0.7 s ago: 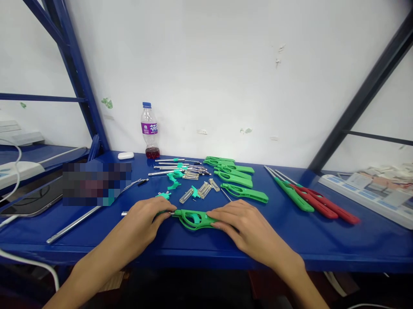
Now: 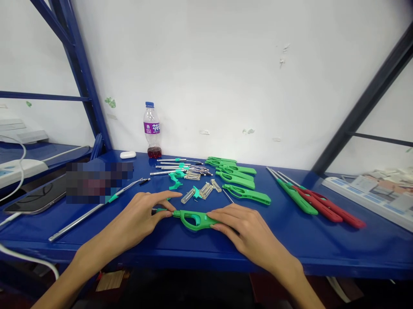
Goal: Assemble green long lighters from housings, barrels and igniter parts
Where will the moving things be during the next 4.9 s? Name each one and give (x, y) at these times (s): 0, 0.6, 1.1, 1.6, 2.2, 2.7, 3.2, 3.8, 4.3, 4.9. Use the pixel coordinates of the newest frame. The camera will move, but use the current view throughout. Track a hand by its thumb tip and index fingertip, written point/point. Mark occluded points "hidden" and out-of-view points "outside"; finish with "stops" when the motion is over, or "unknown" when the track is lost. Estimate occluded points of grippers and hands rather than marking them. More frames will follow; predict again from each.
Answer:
green housing cover half: (203, 221) (204, 222) (203, 223) (205, 224) (209, 227) (215, 226) (217, 228) (221, 234) (233, 240) (247, 226)
green long lighter body with barrel: (188, 219) (189, 220) (189, 221) (191, 222) (195, 224) (199, 219) (201, 220) (204, 226) (215, 231) (233, 210)
left hand: (174, 209)/(181, 195) (175, 212)/(183, 197) (177, 216)/(182, 214) (179, 216)/(184, 221) (179, 214)/(192, 213) (179, 214)/(186, 198) (181, 216)/(190, 206) (182, 221)/(196, 218) (182, 223)/(201, 220) (176, 211)/(197, 203)
right hand: (213, 224)/(206, 218) (213, 224)/(206, 218) (215, 226)/(203, 220) (213, 228)/(204, 224) (211, 237)/(205, 212) (212, 235)/(210, 221) (214, 234)/(209, 219) (214, 240)/(208, 224) (226, 250)/(216, 232) (246, 242)/(242, 223)

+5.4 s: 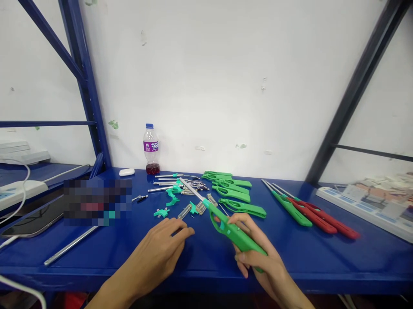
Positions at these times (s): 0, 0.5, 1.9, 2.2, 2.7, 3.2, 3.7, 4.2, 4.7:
green housing cover half: (237, 235) (239, 233) (212, 241) (214, 242) (212, 243) (221, 238) (381, 223) (363, 229) (361, 230)
green long lighter body with barrel: (226, 223) (227, 222) (197, 238) (198, 241) (197, 239) (205, 238) (365, 216) (349, 222) (346, 223)
left hand: (181, 235)/(195, 234) (180, 233)/(195, 235) (185, 239)/(188, 239) (190, 246)/(191, 233) (185, 233)/(191, 229) (176, 235)/(194, 224) (181, 235)/(195, 220) (193, 247)/(186, 203) (187, 241)/(187, 206)
right hand: (236, 252)/(233, 230) (233, 246)/(238, 235) (216, 245)/(210, 236) (219, 235)/(215, 234) (214, 247)/(210, 240) (226, 239)/(220, 233) (381, 225)/(382, 223) (362, 233)/(361, 229) (325, 211)/(318, 206)

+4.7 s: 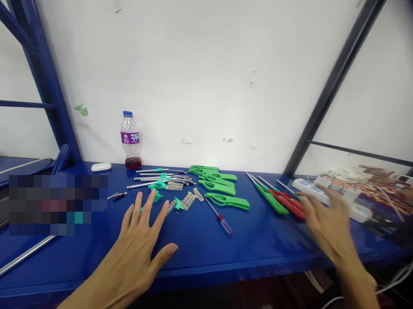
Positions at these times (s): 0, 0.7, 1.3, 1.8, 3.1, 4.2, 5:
green housing half shell: (228, 203) (228, 204) (242, 209) (242, 209) (208, 244) (200, 247) (201, 246)
green housing half shell: (229, 199) (228, 201) (241, 200) (258, 194) (260, 209) stops
metal barrel with teal collar and wire: (53, 237) (53, 237) (53, 237) (53, 237) (71, 221) (146, 246) (150, 244)
left hand: (170, 240)/(170, 203) (166, 233)/(169, 206) (161, 226)/(161, 208) (159, 227)/(161, 213) (104, 215)/(111, 205) (157, 247)/(170, 238) (163, 242)/(173, 235)
right hand: (300, 201)/(294, 196) (234, 208)/(232, 201) (244, 200)/(237, 200) (259, 193)/(256, 193) (212, 248)/(210, 246) (208, 255)/(203, 249) (206, 254)/(200, 243)

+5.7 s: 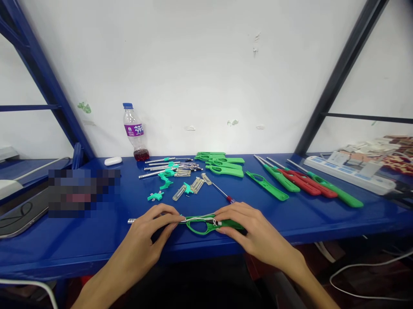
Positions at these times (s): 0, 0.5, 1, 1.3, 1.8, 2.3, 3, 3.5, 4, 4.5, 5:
left hand: (177, 220)/(187, 220) (177, 222)/(185, 212) (176, 221)/(183, 216) (174, 219)/(181, 216) (172, 217)/(180, 221) (173, 215)/(177, 220) (180, 222)/(185, 220) (181, 222)/(186, 221) (181, 222)/(187, 221) (180, 222)/(186, 224) (180, 221)/(186, 225)

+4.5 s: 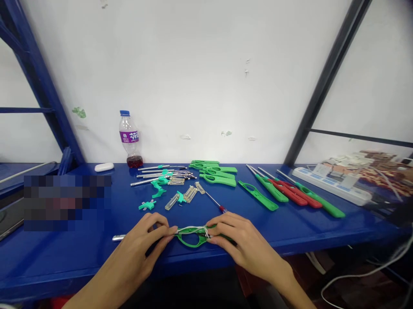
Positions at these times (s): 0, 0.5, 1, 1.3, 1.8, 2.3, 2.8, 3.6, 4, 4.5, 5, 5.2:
teal igniter trigger: (181, 197) (181, 197) (181, 197) (181, 197) (181, 197) (181, 197) (182, 199) (195, 231) (198, 234) (201, 235) stops
left hand: (173, 234)/(178, 236) (172, 233)/(178, 237) (172, 233)/(180, 237) (172, 233)/(174, 240) (170, 232)/(178, 240) (169, 237)/(176, 237) (178, 195)/(188, 196) (186, 227)/(194, 227) (188, 230)/(196, 232) stops

